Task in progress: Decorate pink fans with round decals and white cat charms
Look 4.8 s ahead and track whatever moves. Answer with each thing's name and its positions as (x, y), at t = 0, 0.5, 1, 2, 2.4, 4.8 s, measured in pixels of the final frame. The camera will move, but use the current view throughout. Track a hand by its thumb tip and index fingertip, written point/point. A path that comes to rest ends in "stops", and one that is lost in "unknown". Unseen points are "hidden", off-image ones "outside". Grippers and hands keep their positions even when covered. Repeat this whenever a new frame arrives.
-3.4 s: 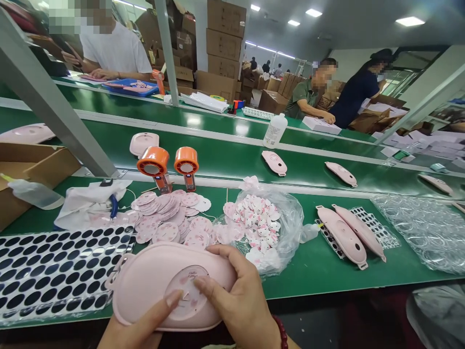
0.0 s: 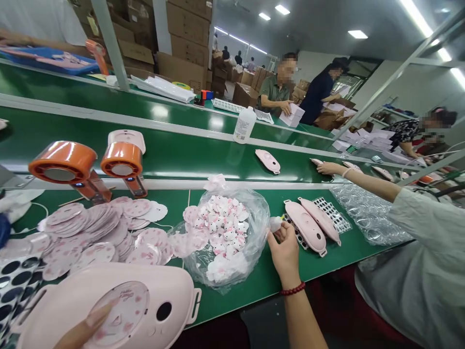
round pink printed decal: hidden hidden (110, 346) outside outside hidden
white cat charm: hidden (219, 251) outside outside outside hidden
right hand: (268, 228)/(277, 223) (217, 252)/(223, 250) outside/(119, 345) outside (98, 342)/(122, 289) (129, 290)/(122, 281)

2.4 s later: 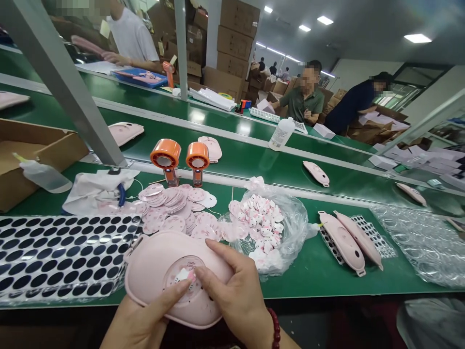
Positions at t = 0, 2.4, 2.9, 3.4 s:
pink oval fan body: (178, 279) (143, 132) stops
pink oval fan body: (125, 133) hidden hidden (169, 279)
round pink printed decal: hidden (197, 238) (198, 257) (186, 285)
right hand: (194, 270)/(201, 243) (195, 249)/(191, 241) (204, 271)/(190, 261) (174, 348)/(173, 314)

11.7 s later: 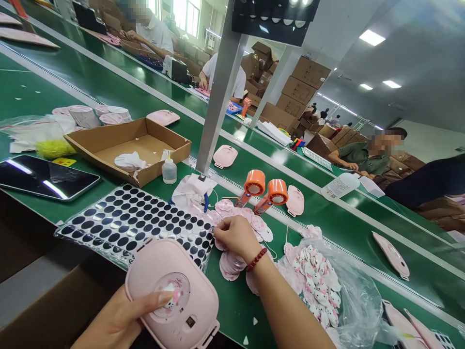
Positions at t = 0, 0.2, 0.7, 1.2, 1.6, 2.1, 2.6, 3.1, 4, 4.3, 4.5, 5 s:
pink oval fan body: (171, 294) (172, 292) (173, 293) (172, 295) (173, 296) (173, 294) (172, 295) (169, 297) (171, 295) (171, 293) (175, 286) (202, 297)
round pink printed decal: (169, 297) (170, 296) (171, 296) (170, 298) (171, 299) (171, 298) (170, 299) (168, 300) (169, 298) (171, 294) (178, 283) (203, 287)
white cat charm: (170, 295) (171, 294) (171, 295) (171, 296) (171, 298) (171, 296) (170, 297) (168, 299) (169, 296) (171, 293) (178, 283) (205, 288)
black round sticker: hidden hidden hidden hidden hidden hidden hidden hidden (212, 232) (223, 222) (217, 285) (253, 328)
left hand: (174, 283)/(172, 253) (173, 284)/(171, 253) (176, 283)/(172, 250) (170, 286)/(173, 255) (169, 287)/(174, 256) (167, 291)/(171, 256) (169, 290)/(179, 260) (170, 288)/(177, 254) (170, 288)/(174, 253) (171, 284)/(175, 253) (180, 281)/(174, 246) (204, 270)/(198, 257)
right hand: (218, 236)/(215, 241) (216, 233)/(215, 244) (209, 234)/(209, 242) (214, 238)/(209, 242) (213, 237)/(208, 242) (212, 237)/(212, 242) (207, 237)/(214, 242) (209, 236)/(216, 239) (214, 236)/(216, 240) (228, 227)/(227, 233) (230, 291)/(222, 288) outside/(252, 343)

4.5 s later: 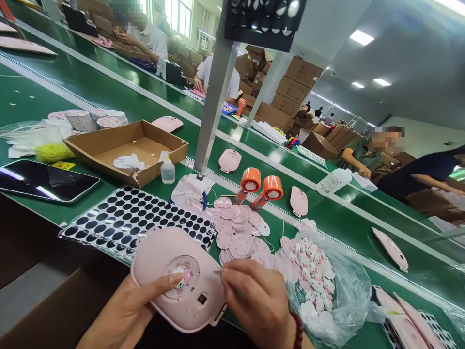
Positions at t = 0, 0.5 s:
pink oval fan body: (179, 279) (205, 286)
round pink printed decal: (181, 276) (206, 277)
white cat charm: (181, 276) (207, 278)
black round sticker: (218, 272) (252, 305)
left hand: (184, 272)/(175, 243) (206, 261)/(199, 251)
right hand: (231, 277)/(223, 275) (274, 336)/(252, 319)

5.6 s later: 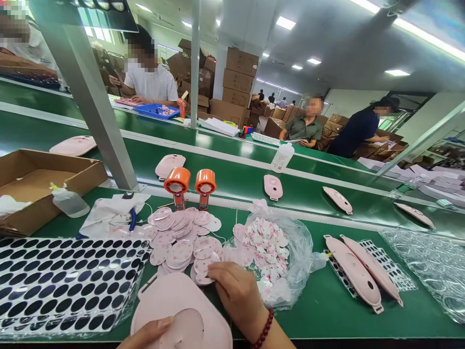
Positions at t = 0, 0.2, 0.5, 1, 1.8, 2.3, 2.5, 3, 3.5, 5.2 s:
pink oval fan body: hidden hidden hidden (191, 302) (209, 305) (203, 298) (200, 295) (194, 289) (172, 297) hidden
round pink printed decal: (206, 269) (207, 266) (197, 311) (200, 309) (218, 313) (214, 308) (212, 305) (209, 299) (198, 307) hidden
clear glue squeeze bottle: (318, 261) (318, 261) (318, 261) (318, 261) (318, 261) (318, 261) (320, 250) (280, 322) (248, 323) (323, 246)
right hand: (218, 273)/(207, 276) (219, 276)/(210, 279) (206, 328)/(191, 318) (219, 315)/(227, 263) (232, 305)/(229, 277) (322, 272)/(338, 265) (318, 256)/(323, 250) (271, 337)/(270, 305) (248, 322)/(242, 305) (292, 253)/(287, 250)

